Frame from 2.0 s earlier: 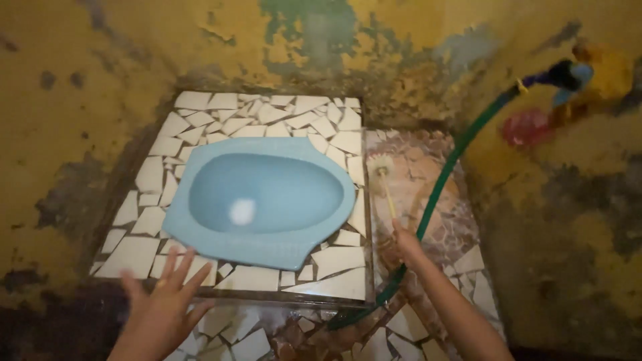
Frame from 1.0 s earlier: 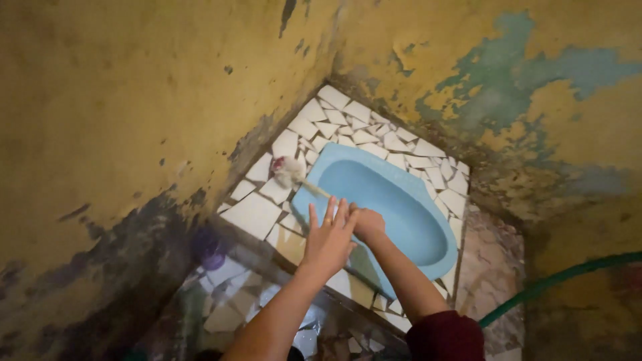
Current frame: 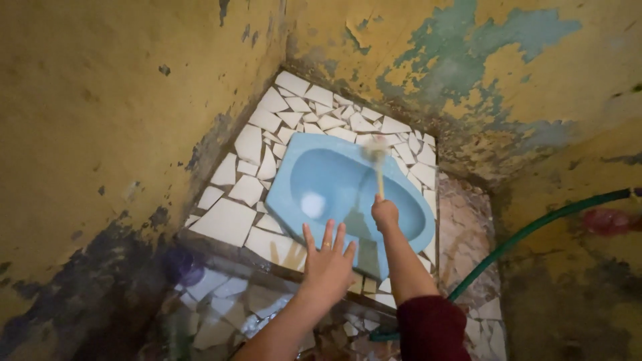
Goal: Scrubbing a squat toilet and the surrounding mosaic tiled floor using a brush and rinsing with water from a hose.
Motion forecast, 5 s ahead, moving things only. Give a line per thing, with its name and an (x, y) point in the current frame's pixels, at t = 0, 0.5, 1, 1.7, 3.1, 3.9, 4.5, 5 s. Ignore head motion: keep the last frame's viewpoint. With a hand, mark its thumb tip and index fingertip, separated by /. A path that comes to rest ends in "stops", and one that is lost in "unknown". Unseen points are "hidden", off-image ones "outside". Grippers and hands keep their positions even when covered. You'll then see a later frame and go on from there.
long-handled toilet brush with red and white bristles: (379, 170) (388, 178) (399, 185) (388, 173) (415, 188) (377, 169) (338, 161) (329, 152)
left hand: (354, 276)/(355, 244) (351, 281)/(348, 244) (352, 281)/(350, 243) (350, 282)/(346, 243) (351, 280)/(347, 241) (348, 280)/(343, 240) (339, 278)/(331, 239) (338, 281)/(331, 241)
right hand: (375, 194)/(378, 208) (395, 203)/(396, 217) (406, 213)/(409, 227) (386, 198)/(389, 212) (417, 218)/(418, 235) (381, 195)/(383, 209) (358, 187)/(362, 200) (341, 182)/(349, 193)

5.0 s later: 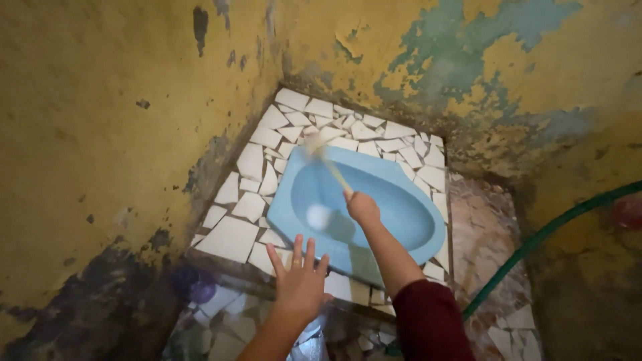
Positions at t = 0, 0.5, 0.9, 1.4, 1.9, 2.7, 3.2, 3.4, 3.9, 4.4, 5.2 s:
long-handled toilet brush with red and white bristles: (328, 165) (327, 163) (328, 170) (395, 181) (405, 192) (456, 222) (428, 220) (361, 274) (336, 250) (307, 224) (330, 178)
left hand: (334, 298)/(326, 257) (332, 301)/(325, 260) (335, 304)/(327, 262) (340, 305)/(333, 261) (347, 307)/(337, 262) (365, 306)/(354, 264) (343, 292)/(330, 254) (327, 276)/(309, 244) (327, 269)/(306, 236) (314, 269)/(296, 236) (291, 310)/(271, 267)
right hand: (342, 194)/(352, 205) (336, 189)/(344, 199) (350, 197)/(360, 209) (395, 208)/(402, 222) (419, 219)/(424, 234) (469, 252)/(480, 266) (457, 257)/(455, 249) (408, 290)/(398, 277) (381, 270)/(372, 257) (345, 245)/(340, 236) (344, 204)/(343, 197)

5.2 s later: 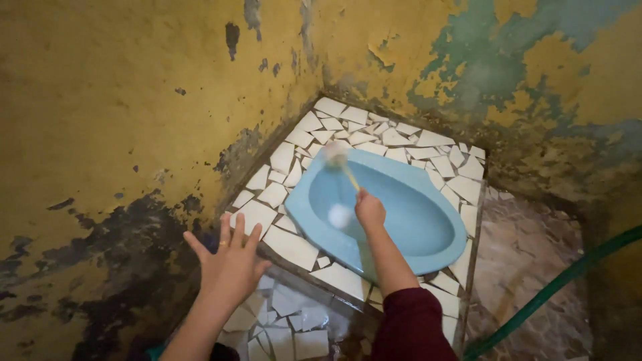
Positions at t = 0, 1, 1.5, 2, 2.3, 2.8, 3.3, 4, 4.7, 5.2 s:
long-handled toilet brush with red and white bristles: (346, 171) (415, 193) (473, 223) (403, 252) (395, 268) (410, 281) (429, 284) (437, 276) (408, 289) (301, 204)
left hand: (270, 264)/(260, 226) (306, 266)/(300, 228) (344, 255)/(339, 221) (339, 232)/(326, 204) (310, 224)/(295, 198) (287, 237)/(275, 207) (281, 246)/(273, 213) (287, 246)/(281, 213) (281, 246)/(274, 213) (278, 235)/(266, 201)
right hand: (357, 197)/(358, 192) (434, 217)/(436, 215) (488, 250)/(490, 248) (447, 289)/(444, 276) (430, 304)/(440, 305) (444, 314)/(455, 312) (463, 314)/(473, 318) (465, 309)/(475, 312) (442, 310)/(453, 308) (327, 225)/(339, 225)

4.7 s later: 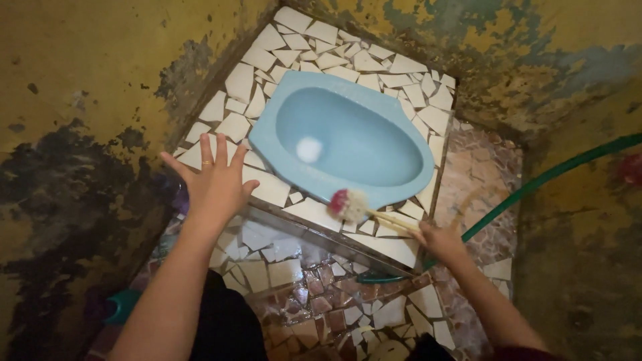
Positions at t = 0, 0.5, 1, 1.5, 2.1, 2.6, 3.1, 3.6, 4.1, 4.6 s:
long-handled toilet brush with red and white bristles: (377, 217) (268, 137) (361, 105) (331, 107) (358, 111) (391, 113) (313, 101) (340, 109) (375, 122) (395, 129)
left hand: (254, 183)/(243, 146) (250, 171)/(232, 133) (243, 176)/(231, 140) (264, 166)/(255, 135) (276, 169)/(269, 137) (288, 178)/(281, 143) (297, 189)/(290, 151) (302, 172)/(296, 132) (280, 168)/(271, 136) (270, 169)/(261, 136)
right hand: (407, 233)/(417, 230) (299, 158)/(310, 158) (346, 130)/(346, 131) (332, 141)/(330, 145) (351, 138)/(350, 140) (379, 139)/(377, 142) (325, 133)/(323, 136) (333, 144)/(330, 148) (358, 146)/(355, 150) (377, 154)/(377, 158)

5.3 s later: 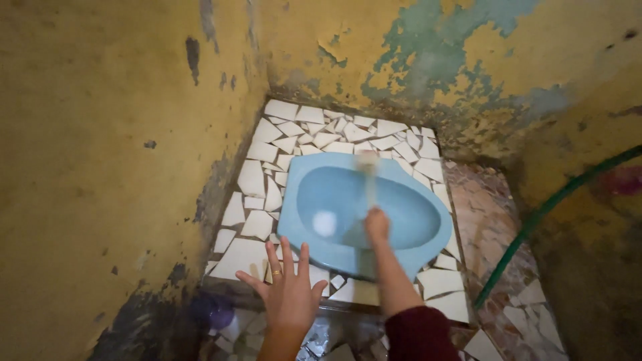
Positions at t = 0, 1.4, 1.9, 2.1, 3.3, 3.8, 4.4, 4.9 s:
long-handled toilet brush with red and white bristles: (370, 182) (313, 172) (322, 182) (298, 184) (328, 183) (316, 177) (336, 182) (372, 179)
left hand: (326, 281)/(304, 245) (332, 274)/(311, 239) (340, 274)/(315, 238) (340, 272)/(315, 236) (335, 276)/(311, 241) (332, 275)/(307, 241) (329, 272)/(302, 239) (327, 275)/(300, 242)
right hand: (372, 211)/(369, 217) (331, 194)/(329, 203) (337, 212)/(335, 215) (319, 212)/(317, 209) (347, 213)/(346, 217) (337, 205)/(337, 207) (354, 206)/(352, 213) (374, 209)/(374, 214)

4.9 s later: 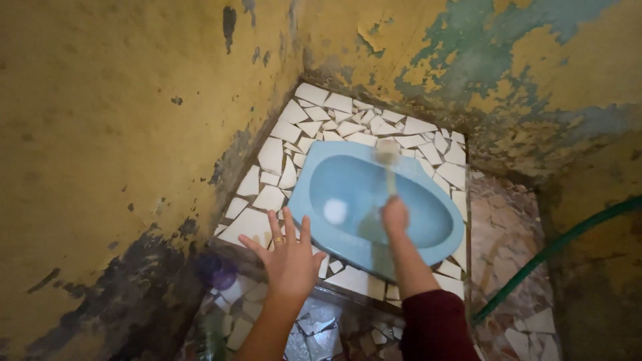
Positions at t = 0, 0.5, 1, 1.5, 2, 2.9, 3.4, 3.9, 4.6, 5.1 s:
long-handled toilet brush with red and white bristles: (390, 173) (342, 174) (334, 221) (430, 256) (401, 183) (354, 165) (316, 150) (440, 185) (452, 195) (494, 208)
left hand: (324, 253)/(304, 218) (326, 258)/(305, 222) (335, 264)/(315, 227) (335, 264)/(317, 227) (345, 263)/(324, 225) (328, 257)/(311, 222) (323, 243)/(310, 208) (308, 236)/(292, 211) (341, 236)/(320, 211) (389, 244)/(380, 225)
right hand: (387, 204)/(387, 209) (355, 203)/(359, 201) (368, 242)/(376, 241) (478, 281)/(479, 271) (394, 215)/(397, 218) (365, 198)/(365, 203) (329, 183)/(331, 188) (421, 208)/(420, 215) (447, 233)/(452, 234) (505, 240)/(538, 228)

